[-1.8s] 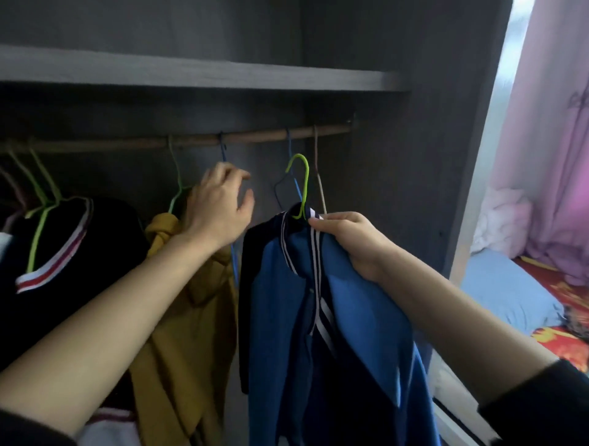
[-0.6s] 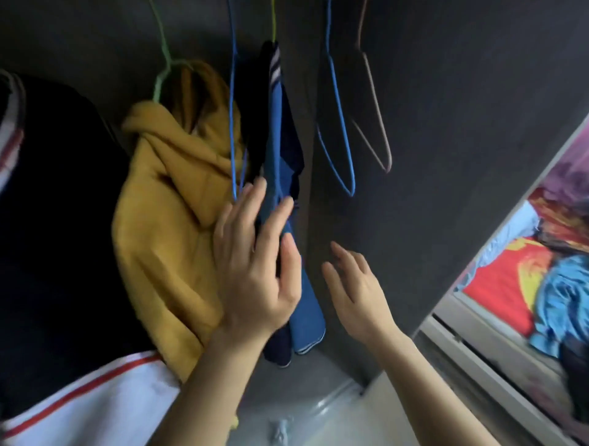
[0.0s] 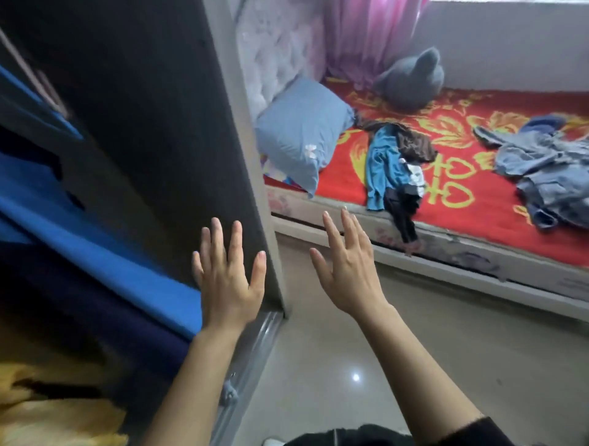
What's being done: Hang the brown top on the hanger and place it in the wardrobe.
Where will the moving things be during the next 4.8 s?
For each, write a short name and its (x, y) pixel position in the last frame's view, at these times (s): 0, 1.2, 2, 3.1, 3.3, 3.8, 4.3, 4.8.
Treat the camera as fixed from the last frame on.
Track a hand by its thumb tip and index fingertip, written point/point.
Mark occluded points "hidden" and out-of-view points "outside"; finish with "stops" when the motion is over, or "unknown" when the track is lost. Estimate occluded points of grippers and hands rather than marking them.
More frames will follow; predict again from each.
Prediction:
brown top: (410, 143) (410, 143) (410, 143) (411, 138) (411, 137) (409, 127) (411, 103) (401, 101)
left hand: (260, 255)/(237, 225) (489, 151)/(471, 133) (431, 118)/(420, 108) (389, 172)/(391, 172) (397, 156)/(395, 165) (409, 123)/(411, 126) (419, 63)/(413, 82) (383, 96)/(384, 100)
right hand: (315, 251)/(327, 216) (550, 177)/(577, 150) (463, 133)/(469, 120) (420, 157)/(419, 163) (431, 157)/(430, 164) (430, 135)/(428, 139) (439, 65)/(433, 64) (415, 35)/(419, 43)

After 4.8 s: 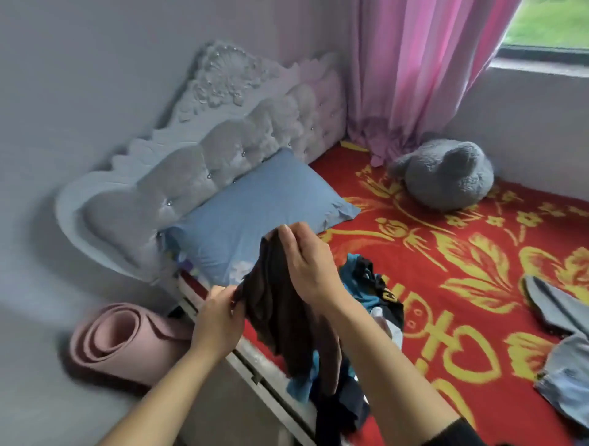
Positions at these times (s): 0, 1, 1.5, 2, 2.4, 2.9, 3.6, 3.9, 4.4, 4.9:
brown top: (285, 308) outside outside outside outside outside hidden hidden outside outside

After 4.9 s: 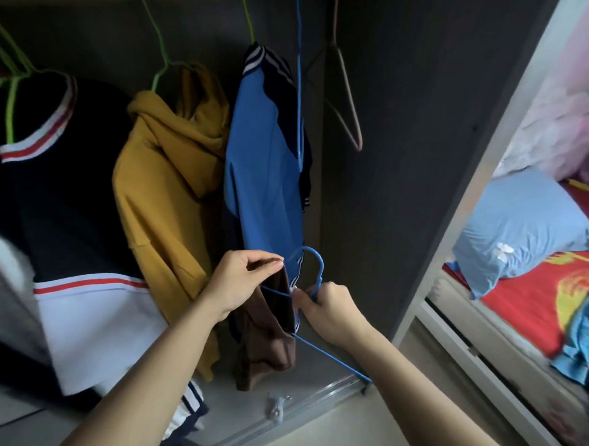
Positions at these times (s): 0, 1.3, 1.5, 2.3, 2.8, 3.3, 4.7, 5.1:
brown top: (265, 336) (289, 288) (286, 297) (278, 305) (291, 297) (325, 309) (371, 292) (351, 249)
blue wire hanger: (306, 317) (351, 246) (340, 252) (318, 232) (286, 221) (338, 232) (369, 182) (345, 83)
left hand: (279, 263)/(281, 257) (289, 178)/(285, 191) (313, 189)/(308, 203) (282, 176)/(278, 194) (276, 189)/(247, 228) (320, 206)/(307, 232) (292, 157)/(291, 146) (256, 70)/(238, 15)
right hand: (297, 287)/(312, 310) (385, 231)/(373, 248) (365, 232)/(354, 248) (314, 320)/(326, 301) (376, 276)/(384, 275) (351, 244)/(351, 250) (389, 190)/(378, 195) (336, 94)/(340, 91)

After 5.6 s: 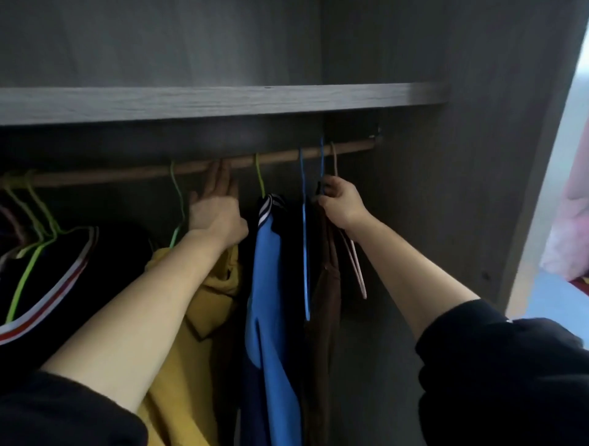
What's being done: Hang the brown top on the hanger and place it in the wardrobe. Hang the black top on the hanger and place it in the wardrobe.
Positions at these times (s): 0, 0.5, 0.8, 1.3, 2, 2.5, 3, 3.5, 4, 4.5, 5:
brown top: (322, 313) (353, 329) stops
blue wire hanger: (322, 179) (326, 193) stops
left hand: (241, 219)/(231, 176) (258, 254)/(251, 231) (309, 387)/(301, 347) outside/(512, 443) outside outside outside outside outside outside outside
right hand: (320, 205)/(319, 183) (353, 320)/(357, 280) (385, 428)/(402, 390) outside outside outside outside outside outside outside outside

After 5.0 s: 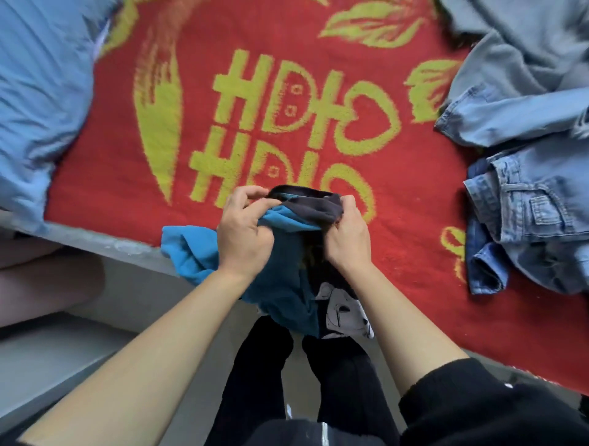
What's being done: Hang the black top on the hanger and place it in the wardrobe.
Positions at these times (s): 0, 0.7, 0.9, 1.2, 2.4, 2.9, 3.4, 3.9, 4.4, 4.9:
black and teal printed top: (285, 257) (97, 434) outside outside hidden hidden hidden outside outside outside
left hand: (253, 226)/(276, 200) outside unknown
right hand: (335, 215)/(335, 209) outside unknown

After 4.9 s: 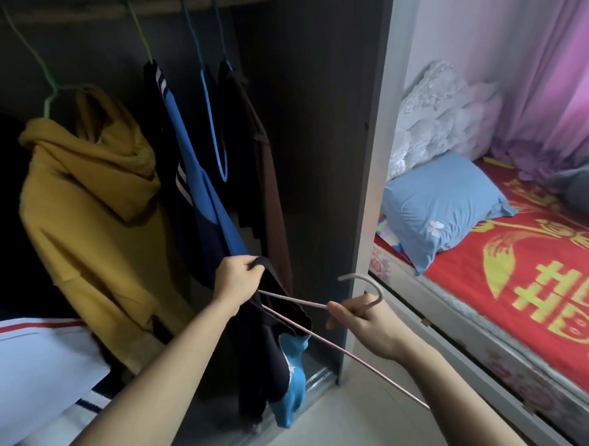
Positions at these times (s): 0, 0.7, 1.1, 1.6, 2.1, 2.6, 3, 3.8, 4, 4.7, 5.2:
black and teal printed top: (271, 349) (270, 349) (262, 335) (268, 334) (265, 322) (280, 321) (292, 321) (266, 299) (239, 296) (122, 216) (135, 238)
pale pink wire hanger: (336, 322) (303, 288) (291, 278) (295, 265) (286, 244) (275, 251) (319, 239) (242, 193) (200, 182) (73, 49) (79, 103)
left hand: (260, 266)/(268, 263) (242, 244)/(236, 263) (269, 232)/(270, 250) (281, 233)/(269, 245) (257, 204)/(248, 210) (280, 238)/(264, 244) (232, 224)/(222, 239) (206, 209)/(209, 214) (175, 189)/(168, 171) (49, 131)/(36, 99) (78, 152)/(55, 107)
right hand: (331, 301)/(327, 324) (309, 264)/(301, 286) (312, 276)/(321, 314) (311, 277)/(323, 281) (321, 300)/(331, 307) (301, 270)/(303, 262) (349, 250)/(353, 251) (271, 198)/(283, 218) (235, 202)/(236, 213) (94, 82)/(86, 80) (144, 185)/(156, 164)

